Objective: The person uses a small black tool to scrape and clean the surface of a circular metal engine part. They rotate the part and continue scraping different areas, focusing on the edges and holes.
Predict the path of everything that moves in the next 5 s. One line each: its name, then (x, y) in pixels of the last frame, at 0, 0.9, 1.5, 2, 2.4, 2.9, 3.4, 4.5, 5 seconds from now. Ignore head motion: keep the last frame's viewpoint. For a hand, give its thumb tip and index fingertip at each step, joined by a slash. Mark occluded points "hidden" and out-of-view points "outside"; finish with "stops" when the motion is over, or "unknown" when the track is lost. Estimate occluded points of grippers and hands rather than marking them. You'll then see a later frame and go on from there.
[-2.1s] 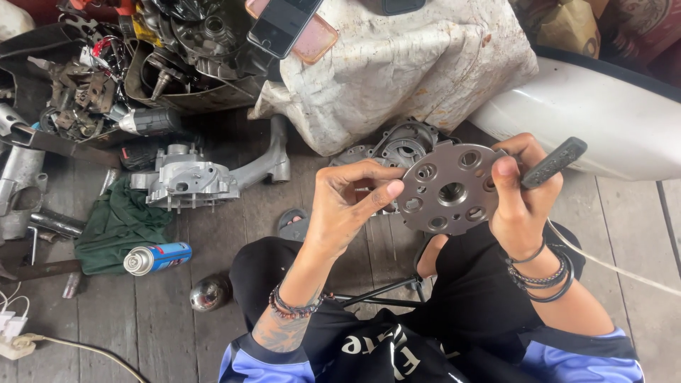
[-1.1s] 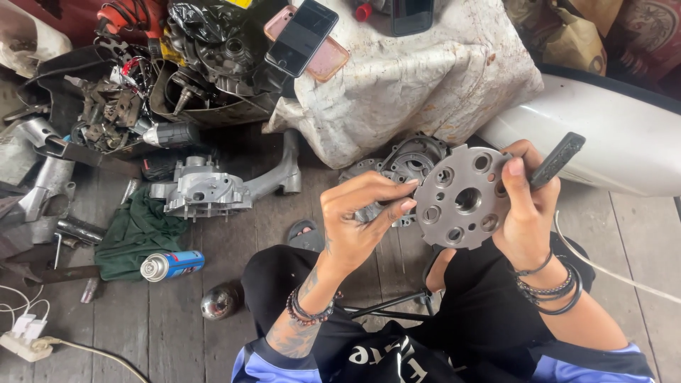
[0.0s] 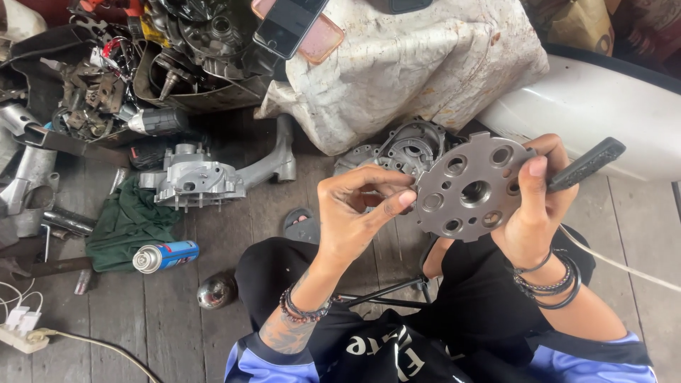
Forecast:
round metal clutch plate with holes: (473, 189) (471, 196) (424, 202) (406, 200) (412, 215) (406, 218) (408, 219) (407, 223) (410, 214)
long black bent scraper tool: (569, 176) (572, 187) (492, 192) (515, 157) (514, 158) (527, 153) (520, 156) (533, 155) (513, 166)
left hand: (413, 194)/(409, 181) (385, 172)/(391, 210) (376, 189)/(414, 183) (390, 178)/(372, 205) (404, 198)/(383, 222) (395, 198)/(379, 223) (396, 198)/(376, 223) (394, 205)/(386, 232) (396, 211)/(390, 231)
right hand: (535, 159)/(522, 176) (539, 170)/(521, 181) (448, 203)/(470, 171) (472, 190)/(490, 162) (416, 225)/(459, 176) (421, 222)/(469, 168) (416, 227)/(460, 170) (426, 227)/(478, 160) (405, 244)/(448, 184)

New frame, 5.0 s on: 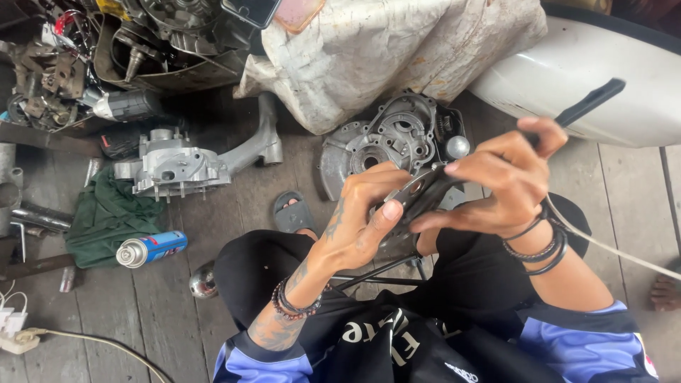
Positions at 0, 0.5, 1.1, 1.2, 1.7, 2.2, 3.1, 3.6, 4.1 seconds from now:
round metal clutch plate with holes: (413, 202) (409, 212) (390, 179) (387, 176) (378, 176) (373, 171) (367, 170) stops
long black bent scraper tool: (521, 143) (535, 135) (487, 148) (477, 157) (461, 163) (442, 185) stops
left hand: (399, 202)/(390, 220) (397, 203)/(387, 218) (327, 153)/(379, 140) (327, 154)/(378, 144) (345, 172)/(365, 190) (335, 167)/(357, 186) (326, 164)/(363, 177) (326, 166)/(353, 184) (323, 164)/(339, 188)
right hand: (404, 230)/(450, 165) (428, 209)/(484, 136) (465, 168)/(486, 118) (442, 185)/(461, 135) (401, 205)/(433, 166) (392, 214)/(414, 189) (387, 221)/(411, 196) (387, 218)/(411, 192) (390, 210)/(419, 188)

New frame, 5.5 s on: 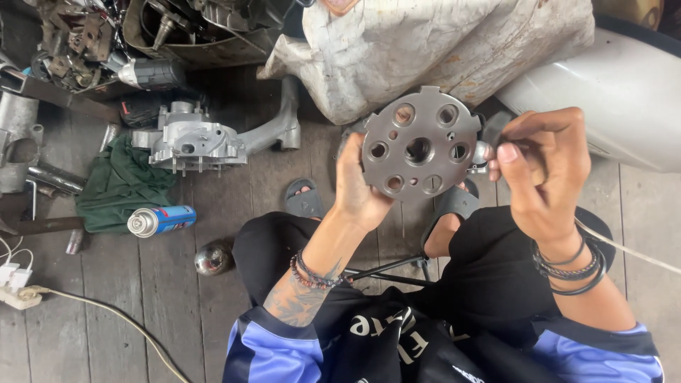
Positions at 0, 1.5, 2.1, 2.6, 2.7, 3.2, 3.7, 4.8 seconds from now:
round metal clutch plate with holes: (419, 146) (416, 136) (419, 127) (425, 138) (426, 146) (415, 158) stops
long black bent scraper tool: (498, 130) (536, 123) (526, 125) (537, 112) (537, 106) (542, 111) (544, 122) (551, 121)
left hand: (371, 136)/(391, 142) (417, 105)/(437, 101) (400, 101)/(426, 120) (413, 102)/(433, 130) (432, 106)/(435, 132) (437, 122)/(434, 137) (437, 124)/(428, 141) (434, 120)/(420, 145)
right hand: (508, 142)/(523, 139) (474, 115)/(475, 115) (482, 122)/(490, 125) (500, 113)/(536, 92) (508, 106)/(537, 91) (509, 112)/(537, 104) (500, 124)/(531, 117) (510, 120)/(546, 113)

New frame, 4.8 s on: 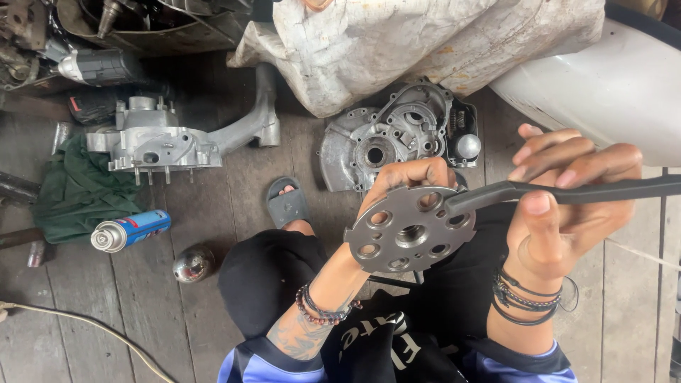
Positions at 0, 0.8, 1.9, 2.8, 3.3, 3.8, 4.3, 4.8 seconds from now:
long black bent scraper tool: (580, 195) (587, 204) (600, 208) (621, 202) (602, 205) (627, 204) (593, 208) (622, 200)
left hand: (440, 191)/(421, 208) (452, 195)/(467, 193) (453, 195)/(463, 189) (449, 190)/(460, 187) (454, 193)/(461, 187) (449, 190)/(460, 185) stops
right hand: (531, 192)/(571, 177) (533, 199)/(568, 186) (499, 205)/(530, 201) (537, 199)/(567, 187) (502, 204)/(532, 196) (536, 198)/(560, 188) (497, 211)/(524, 197) (534, 196)/(563, 187)

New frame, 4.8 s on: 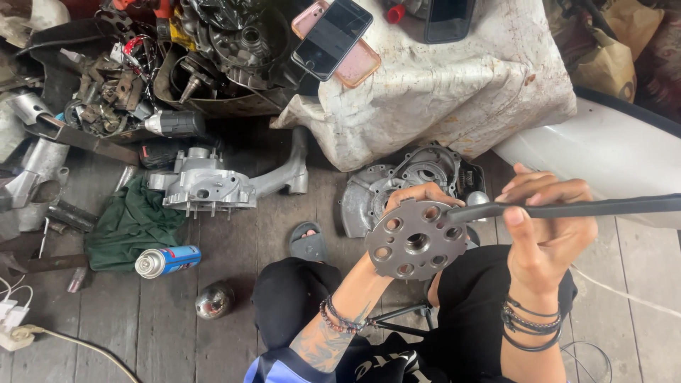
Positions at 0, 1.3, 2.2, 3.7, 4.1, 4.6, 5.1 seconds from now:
long black bent scraper tool: (575, 209) (563, 212) (572, 214) (558, 221) (567, 220) stops
left hand: (450, 209)/(459, 208) (450, 211)/(459, 206) (447, 213)/(460, 208) (441, 207)/(453, 206) stops
right hand: (511, 207)/(535, 204) (506, 211)/(521, 204) (520, 212)/(536, 207) (494, 220)/(512, 217) (518, 218)/(536, 214) (509, 218)/(528, 217) (516, 217)/(535, 216)

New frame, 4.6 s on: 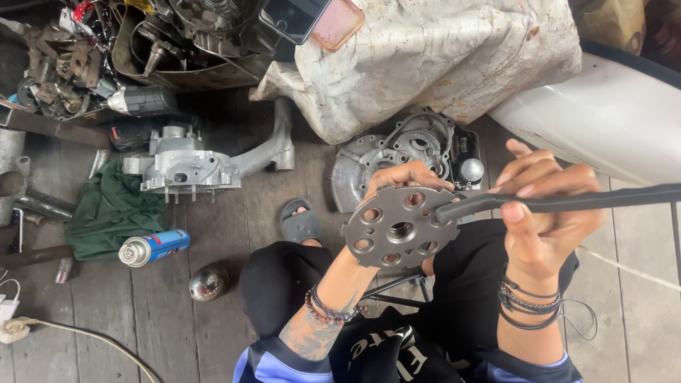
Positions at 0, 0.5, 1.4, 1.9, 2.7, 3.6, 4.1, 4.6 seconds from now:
round metal clutch plate with holes: (401, 228) (402, 228) (402, 228) (399, 227) (403, 228) (393, 223) (387, 218) (387, 218)
left hand: (424, 191)/(442, 188) (429, 192)/(442, 187) (426, 198)/(444, 188) (425, 192)/(443, 187) (433, 192)/(448, 189) (419, 181)/(438, 184) (410, 175)/(416, 175) (409, 176)/(424, 176)

